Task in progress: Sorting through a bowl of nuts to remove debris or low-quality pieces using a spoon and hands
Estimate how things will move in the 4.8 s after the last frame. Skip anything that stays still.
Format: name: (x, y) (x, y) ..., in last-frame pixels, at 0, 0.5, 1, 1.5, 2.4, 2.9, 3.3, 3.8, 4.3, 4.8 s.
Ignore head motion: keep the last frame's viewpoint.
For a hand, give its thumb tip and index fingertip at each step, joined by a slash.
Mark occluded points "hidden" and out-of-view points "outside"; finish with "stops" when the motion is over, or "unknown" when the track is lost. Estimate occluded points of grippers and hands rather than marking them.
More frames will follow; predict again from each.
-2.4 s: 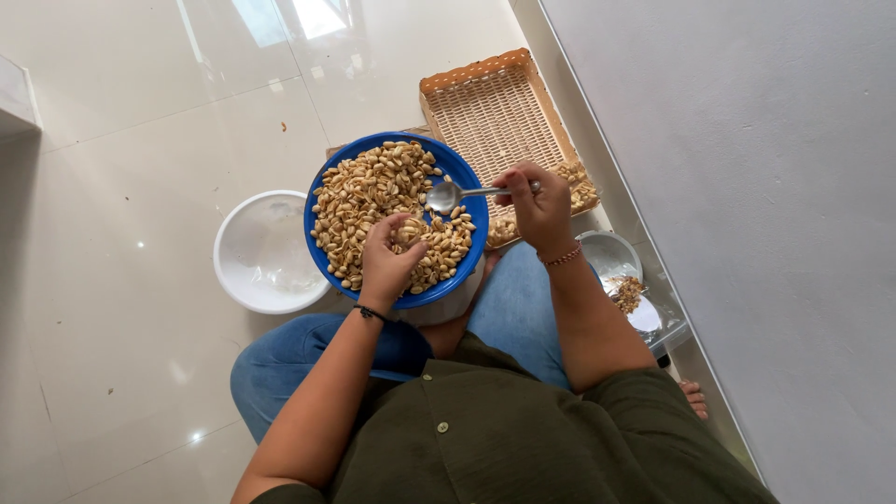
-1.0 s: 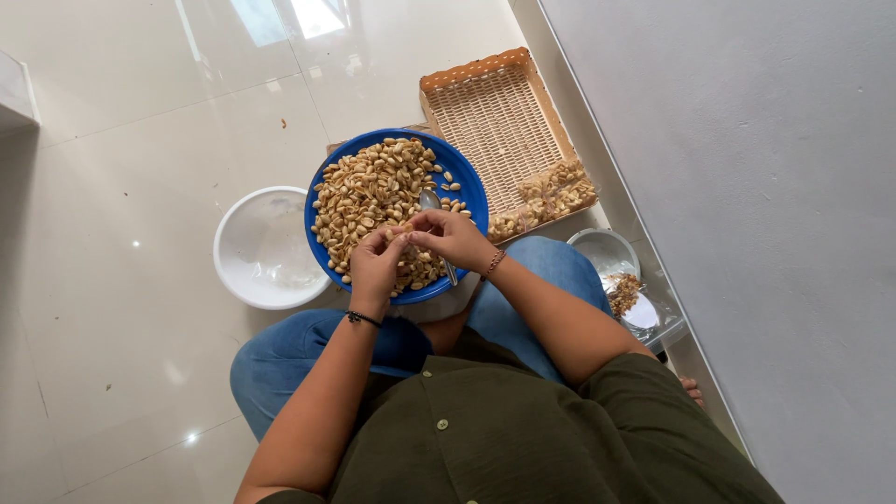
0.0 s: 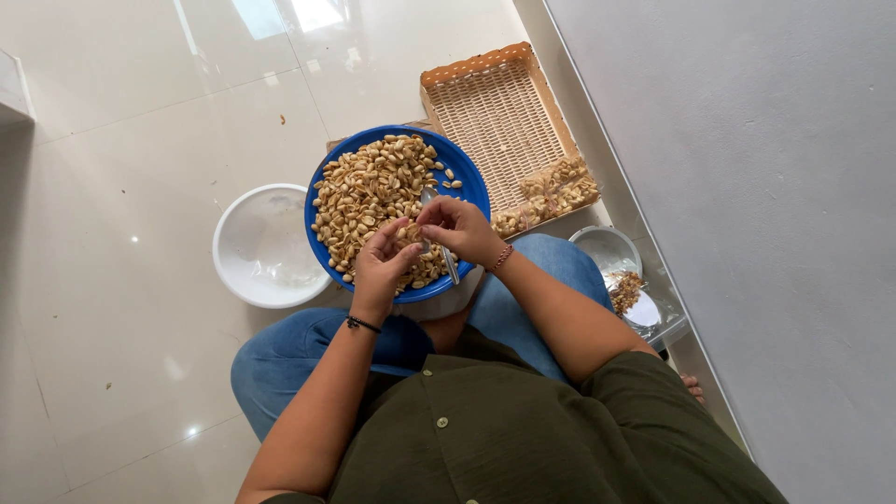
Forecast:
small clear plastic peanut bag: (409, 235) (414, 235) (451, 203) hidden hidden hidden hidden hidden hidden hidden
left hand: (421, 243)/(408, 220) (413, 241)/(406, 224) (406, 240)/(390, 215) (303, 253)/(272, 237) (306, 250)/(261, 233) (260, 250)/(237, 244) (268, 252)/(246, 243) (273, 250)/(261, 240) (276, 247)/(269, 238) (272, 246)/(269, 238)
right hand: (422, 231)/(421, 221) (414, 254)/(401, 214) (446, 213)/(444, 197) (515, 186)/(520, 179) (516, 196)/(523, 180) (520, 179)/(525, 173) (540, 161)/(538, 163) (522, 175)/(530, 180) (531, 176)/(532, 179) (526, 167)/(534, 171)

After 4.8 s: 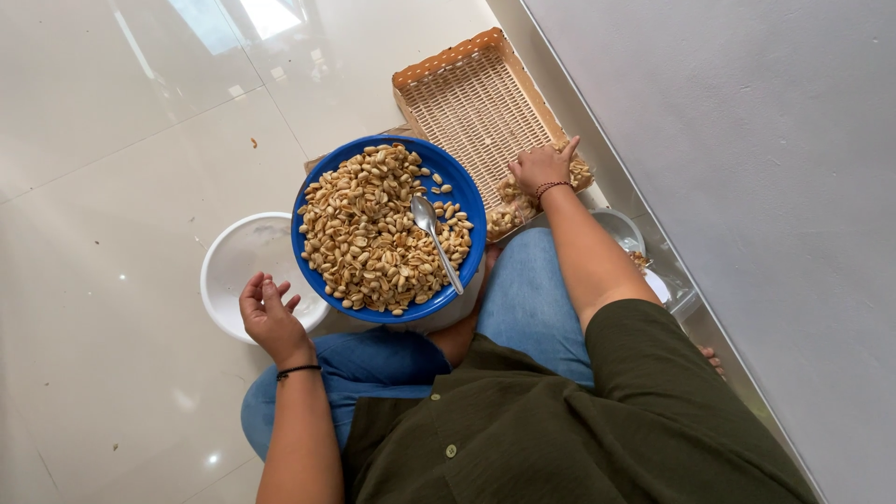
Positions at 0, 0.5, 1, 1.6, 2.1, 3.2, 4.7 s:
small clear plastic peanut bag: hidden hidden hidden hidden hidden (327, 260) (411, 283)
left hand: (265, 283)/(260, 274) (258, 285)/(260, 274) (257, 286)/(257, 276) (276, 273)/(261, 267) (282, 285)/(281, 288) (312, 263)/(301, 264) (414, 278)/(407, 285)
right hand: (515, 161)/(523, 163) (496, 176)/(499, 176) (493, 176)/(500, 175) (488, 199)/(482, 198) (493, 201)/(489, 202) (447, 236)/(431, 229) (421, 276)/(417, 269)

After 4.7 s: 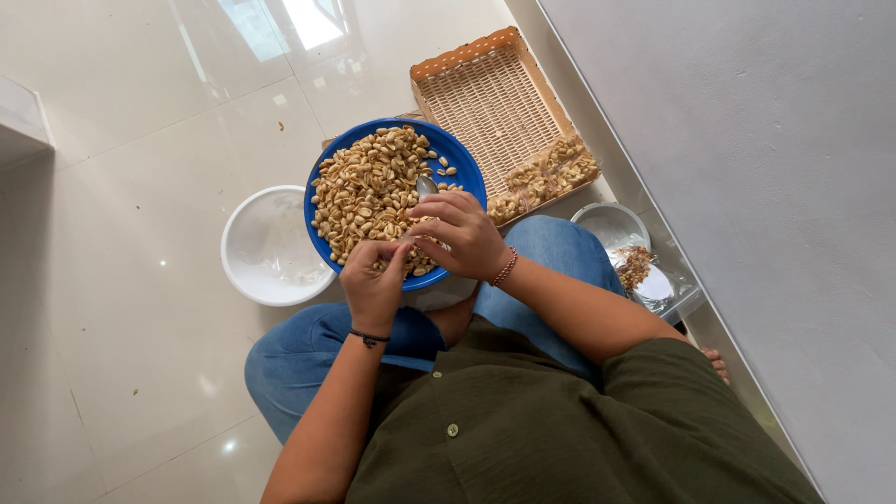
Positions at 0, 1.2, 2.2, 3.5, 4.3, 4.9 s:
metal spoon: (435, 214) (435, 214) (435, 214) (436, 220) (446, 194) (457, 184)
small clear plastic peanut bag: (403, 246) (408, 250) (408, 251) (371, 253) (374, 249) (382, 230)
left hand: (407, 245)/(400, 250) (416, 257)/(415, 236) (422, 258)/(412, 251) (397, 245)/(378, 239) (396, 241)/(380, 238) (396, 227)/(379, 219)
right hand: (412, 239)/(408, 232) (418, 250)/(410, 264) (409, 264)/(408, 254) (460, 267)/(446, 259) (477, 164)/(462, 174) (499, 145)/(483, 159)

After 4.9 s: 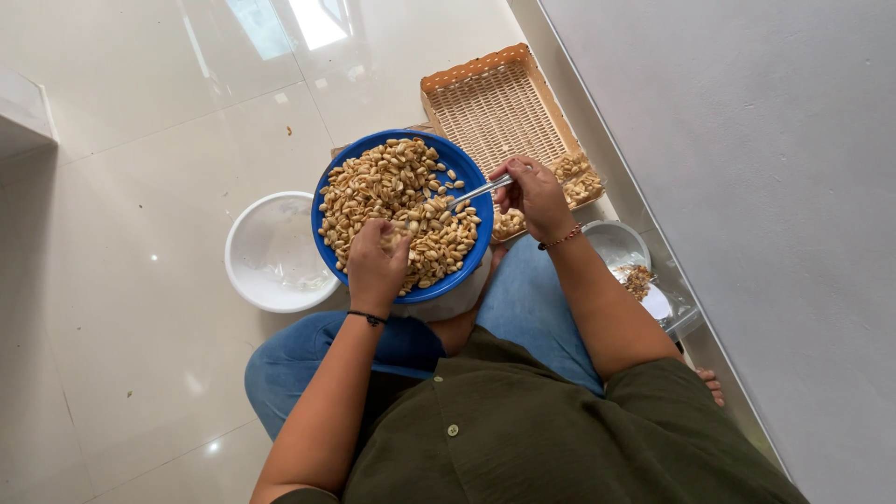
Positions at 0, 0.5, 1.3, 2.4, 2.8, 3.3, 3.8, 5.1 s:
metal spoon: (468, 196) (424, 220) (467, 192) (435, 227) (456, 199) (454, 196) (467, 185) (463, 197)
left hand: (407, 237)/(390, 228) (425, 236)/(407, 226) (415, 244)/(395, 238) (421, 246)/(394, 226) (410, 247)/(405, 228) (411, 250)/(409, 230) (413, 250)/(396, 237) (411, 252)/(400, 234)
right hand: (512, 160)/(495, 173) (423, 197)/(431, 222) (489, 161)/(482, 176) (449, 221)/(445, 227) (498, 175)/(484, 190) (478, 167)/(470, 181) (509, 146)/(495, 160) (485, 174)/(479, 188)

